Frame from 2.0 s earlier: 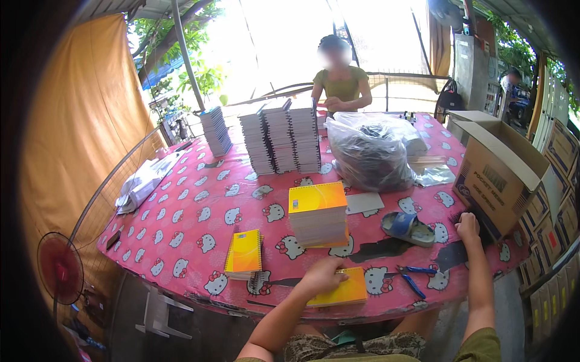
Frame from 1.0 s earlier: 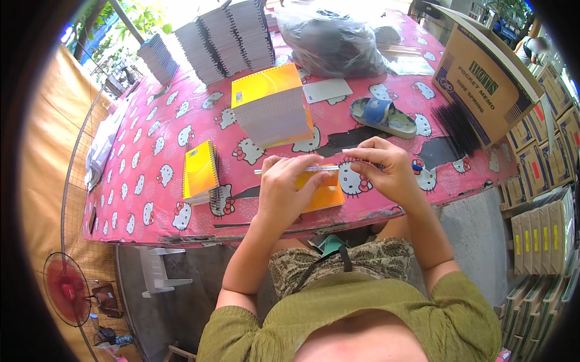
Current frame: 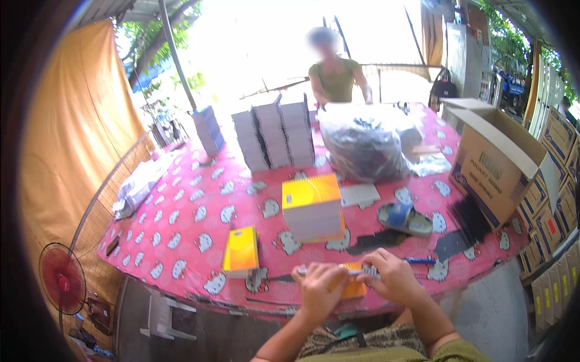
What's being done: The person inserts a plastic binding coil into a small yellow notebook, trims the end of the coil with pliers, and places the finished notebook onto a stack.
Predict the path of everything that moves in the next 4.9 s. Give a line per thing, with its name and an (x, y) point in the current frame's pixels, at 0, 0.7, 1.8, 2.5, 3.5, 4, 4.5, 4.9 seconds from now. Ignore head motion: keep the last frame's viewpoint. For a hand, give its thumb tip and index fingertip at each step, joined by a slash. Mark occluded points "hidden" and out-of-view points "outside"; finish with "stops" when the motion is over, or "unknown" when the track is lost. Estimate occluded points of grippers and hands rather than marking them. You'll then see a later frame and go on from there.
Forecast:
small yellow notebook: (335, 273) (328, 272) (390, 226) (393, 182) stops
small yellow notebook: hidden hidden (341, 285) (341, 285) (332, 283) (332, 275) (334, 279) (332, 280)
black binding coil: (367, 272) (371, 277) hidden hidden (437, 237) (384, 269) (384, 271) (371, 273)
left hand: (345, 276)/(345, 269) (337, 285)/(345, 279) (390, 216)/(386, 208) (402, 172)/(397, 170) (347, 273)/(339, 266) (348, 277)/(347, 270) (350, 281)/(346, 275) (346, 282)/(343, 271)
right hand: (361, 274)/(366, 265) (365, 279)/(367, 270) (427, 229)/(431, 223) (424, 235)/(427, 230) (427, 233)/(431, 227) (373, 272)/(374, 262) (375, 276)/(372, 265) (371, 280)/(369, 271)

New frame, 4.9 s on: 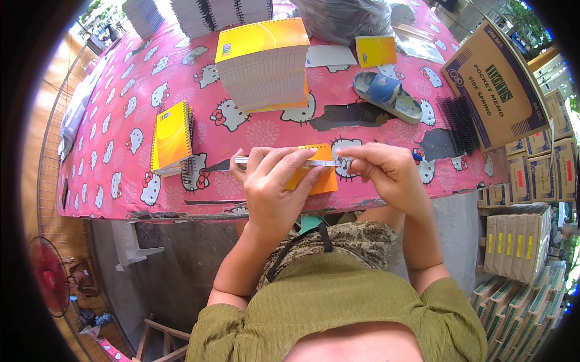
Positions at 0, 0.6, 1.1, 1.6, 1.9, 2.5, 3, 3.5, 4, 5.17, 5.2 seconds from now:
blue slide sandal: (387, 96) (387, 96) (386, 92) (381, 124) (411, 121) (368, 100) (368, 91) (385, 114) stops
blue-handled pliers: (416, 156) (416, 156) (416, 156) (416, 156) (416, 156) (416, 156) (416, 156) (386, 163) (341, 206) (391, 144) (382, 146)
small yellow notebook: (292, 167) (295, 168) (300, 170) (306, 170) (320, 163) (316, 162) (320, 158) (289, 159) (297, 160) (175, 133) (175, 133)
black binding coil: (351, 161) (343, 166) (365, 175) (353, 168) (338, 154) (332, 151) (327, 144) (316, 158) (316, 159) (190, 129) (190, 129)
left hand: (314, 171)/(309, 155) (314, 172)/(311, 157) (318, 176)/(312, 156) (322, 173)/(310, 157) (303, 161)/(288, 133) (275, 158)/(267, 140) (279, 161)/(273, 143) (307, 198)/(297, 190) (314, 186)/(297, 186) (146, 146)/(154, 159) (149, 146)/(156, 159)
right hand: (350, 172)/(348, 158) (336, 167)/(340, 156) (398, 116)/(409, 104) (375, 137)/(379, 121) (357, 141)/(356, 119) (360, 123)/(360, 102) (389, 103)/(390, 88) (378, 181)/(394, 152) (343, 219)/(348, 189) (370, 140)/(374, 130) (358, 137)/(362, 127)

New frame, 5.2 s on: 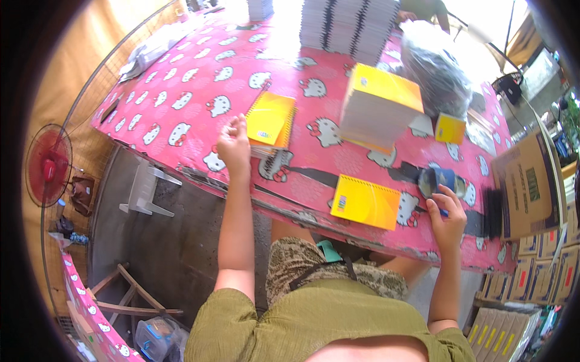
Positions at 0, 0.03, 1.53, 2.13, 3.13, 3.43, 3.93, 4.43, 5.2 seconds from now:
small yellow notebook: (269, 119) (269, 119) (269, 119) (271, 122) (442, 266) (463, 261) (460, 260) stops
short stack of yellow spiral notebooks: (270, 127) (270, 127) (265, 126) (270, 127) (455, 251) (473, 255) (462, 255) (466, 251) (475, 239)
left hand: (240, 116)/(239, 132) (241, 118)/(238, 133) (211, 132)/(234, 124) (272, 112)/(267, 124) (451, 279)/(462, 239) (467, 273)/(482, 232) (460, 272)/(467, 241) (460, 263)/(470, 239) (463, 263)/(475, 243)
right hand: (429, 202)/(435, 195) (424, 196)/(429, 189) (303, 82)/(290, 98) (269, 119)/(267, 125) (428, 275)/(471, 258) (454, 264)/(485, 261) (451, 264)/(467, 259) (457, 260)/(479, 261) (464, 255)/(503, 238)

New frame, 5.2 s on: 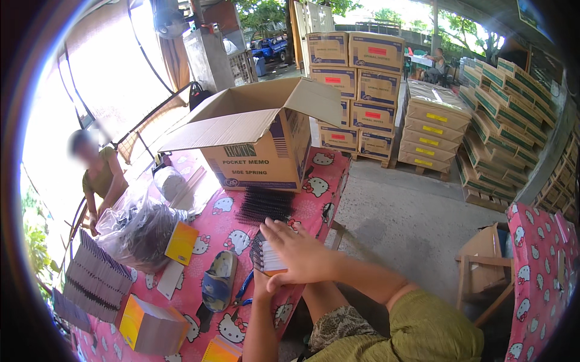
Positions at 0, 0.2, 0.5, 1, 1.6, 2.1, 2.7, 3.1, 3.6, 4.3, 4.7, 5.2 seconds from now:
blue slide sandal: (219, 281) (219, 281) (219, 281) (219, 281) (219, 281) (219, 281) (219, 281) (219, 281) (219, 281) (219, 281) (215, 285) (230, 305)
small yellow notebook: (287, 273) (286, 273) (278, 293) outside outside outside stops
small yellow notebook: (223, 351) (223, 351) (223, 351) (223, 351) (222, 361) (210, 355) outside outside outside outside outside (206, 361)
short stack of yellow spiral notebooks: (272, 254) (282, 258) (271, 277) outside outside outside stops
black binding coil: hidden hidden hidden hidden hidden hidden hidden (228, 327) (217, 335) (217, 338) (230, 330) (218, 346)
left hand: (294, 273)/(279, 249) (294, 275)/(283, 254) (286, 298)/(266, 272) outside outside outside outside/(200, 351) (212, 353)/(205, 350) (212, 351)/(208, 350) (214, 353)/(203, 352) (218, 354)/(206, 354) (219, 350)/(205, 352)
right hand: (272, 291)/(270, 224) (299, 290)/(302, 235) (287, 305)/(288, 255) outside/(184, 323) (227, 351)/(228, 332) (221, 340)/(221, 331) (250, 223)/(253, 215) (231, 333)/(215, 330) (221, 337)/(212, 335) (217, 344)/(211, 338) (224, 270)/(204, 269) (230, 316)/(215, 309)

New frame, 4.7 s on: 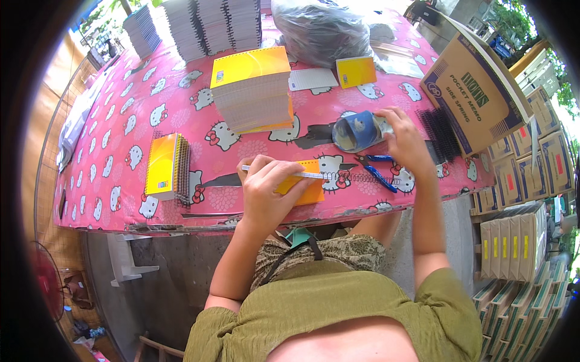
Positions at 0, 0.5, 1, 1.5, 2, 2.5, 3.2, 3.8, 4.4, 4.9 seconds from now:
blue slide sandal: (362, 130) (363, 158) (321, 131) (331, 108) (375, 117) stops
blue-handled pliers: (374, 167) (374, 167) (374, 167) (374, 167) (373, 164) (333, 208) (369, 160) (363, 173) stops
small yellow notebook: (290, 177) (291, 174) (298, 176) (297, 175) (271, 167) (284, 170) (195, 152) (168, 162) (161, 162) (161, 162)
small yellow notebook: (307, 193) (307, 193) (307, 193) (307, 193) (307, 193) (307, 193) (307, 193) (307, 193) (289, 186) (281, 174)
black binding coil: (357, 178) (316, 174) (305, 165) (301, 161) (299, 159) (301, 169) (198, 146) hidden hidden hidden
left hand: (305, 180)/(299, 168) (308, 177)/(298, 166) (280, 168)/(271, 149) (264, 174)/(259, 158) (296, 197)/(286, 197) (299, 194)/(291, 193) (172, 166)/(166, 164) (175, 130)/(178, 127) (296, 168)/(293, 151) (282, 172)/(289, 166)
right hand: (390, 132)/(380, 111) (353, 164)/(347, 145) (342, 143)/(331, 124) (353, 121)/(350, 103) (376, 173)/(389, 151) (335, 217)/(337, 193) (364, 168)/(370, 152) (428, 127)/(436, 123) (433, 114)/(435, 114) (418, 121)/(423, 117)

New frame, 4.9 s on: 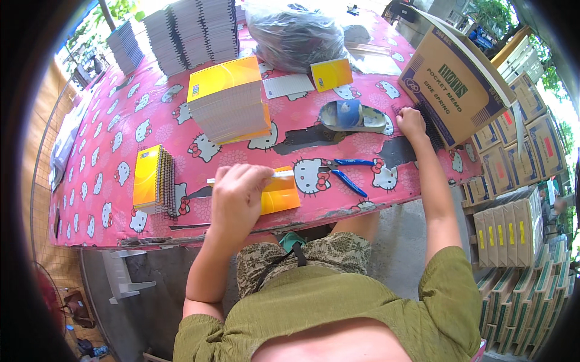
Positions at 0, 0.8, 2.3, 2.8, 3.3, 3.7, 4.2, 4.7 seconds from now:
blue slide sandal: (353, 117) (353, 117) (358, 163) (289, 145) (277, 139) (343, 127) stops
blue-handled pliers: (346, 172) (346, 172) (346, 172) (346, 172) (346, 172) (346, 172) (302, 209) (328, 176)
small yellow notebook: (258, 181) (258, 185) (260, 190) (265, 182) (273, 182) (238, 167) (255, 181) (182, 159)
black binding coil: hidden (315, 173) (299, 189) (289, 176) (282, 172) (259, 156) (275, 180) (162, 149)
left hand: (260, 179)/(267, 173) (284, 183)/(280, 174) (286, 193)/(275, 173) (254, 178)/(244, 163) (248, 184)/(242, 168) (256, 180)/(242, 179) (274, 200)/(266, 197) (146, 180)/(148, 196)
right hand: (399, 118)/(403, 114) (306, 181)/(301, 165) (331, 170)/(328, 153) (304, 154)/(298, 142) (302, 143)/(302, 125) (360, 151)/(371, 126) (307, 222)/(309, 196) (327, 185)/(329, 167)

